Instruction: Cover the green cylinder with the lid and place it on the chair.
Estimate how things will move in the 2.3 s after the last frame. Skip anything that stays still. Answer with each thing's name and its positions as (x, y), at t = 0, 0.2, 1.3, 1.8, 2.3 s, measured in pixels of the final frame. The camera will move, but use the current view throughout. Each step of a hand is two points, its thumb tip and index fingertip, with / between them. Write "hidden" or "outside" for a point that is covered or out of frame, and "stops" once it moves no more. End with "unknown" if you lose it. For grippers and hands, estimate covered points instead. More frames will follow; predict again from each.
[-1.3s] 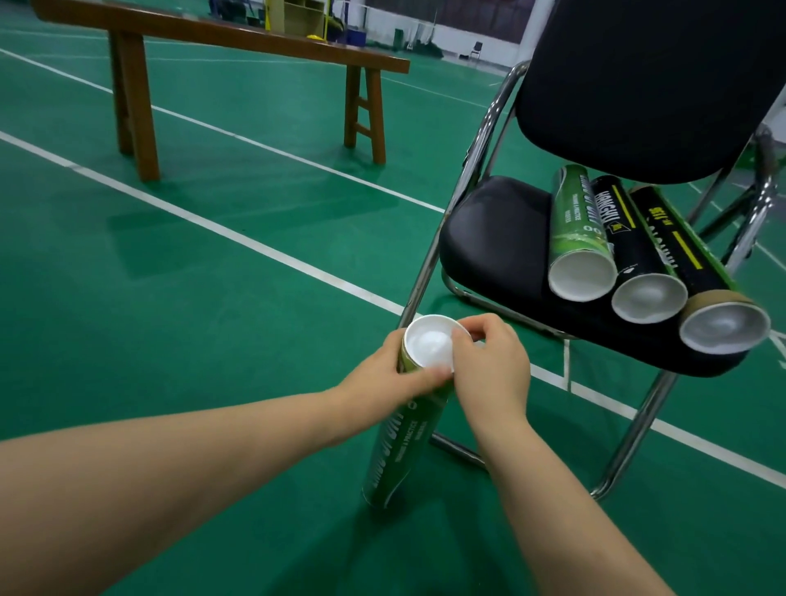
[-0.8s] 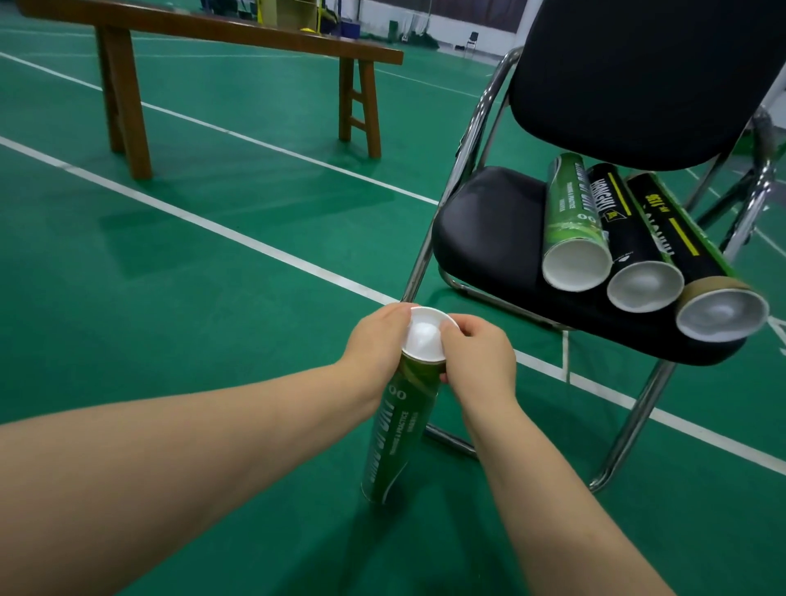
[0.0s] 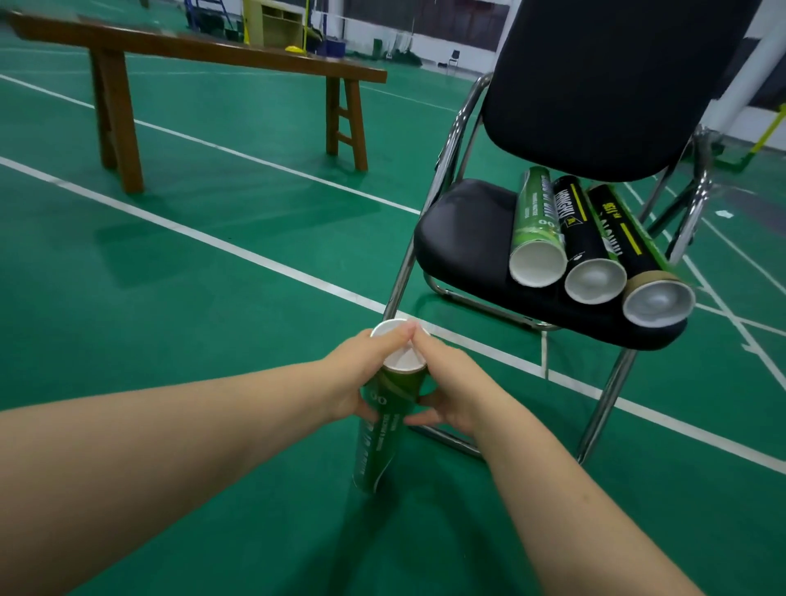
green shuttlecock tube: (386, 418) (363, 425) (516, 210) (518, 201) (530, 193)
white round lid: (400, 345) (388, 354) (489, 280) (484, 252) (497, 252)
left hand: (414, 324)/(411, 338) (398, 328)/(397, 338) (521, 287)/(516, 252) (510, 260)/(513, 216) (536, 230)/(553, 193)
right hand: (406, 326)/(390, 344) (368, 365)/(366, 340) (474, 294)/(494, 245) (482, 285)/(505, 238) (516, 227)/(522, 200)

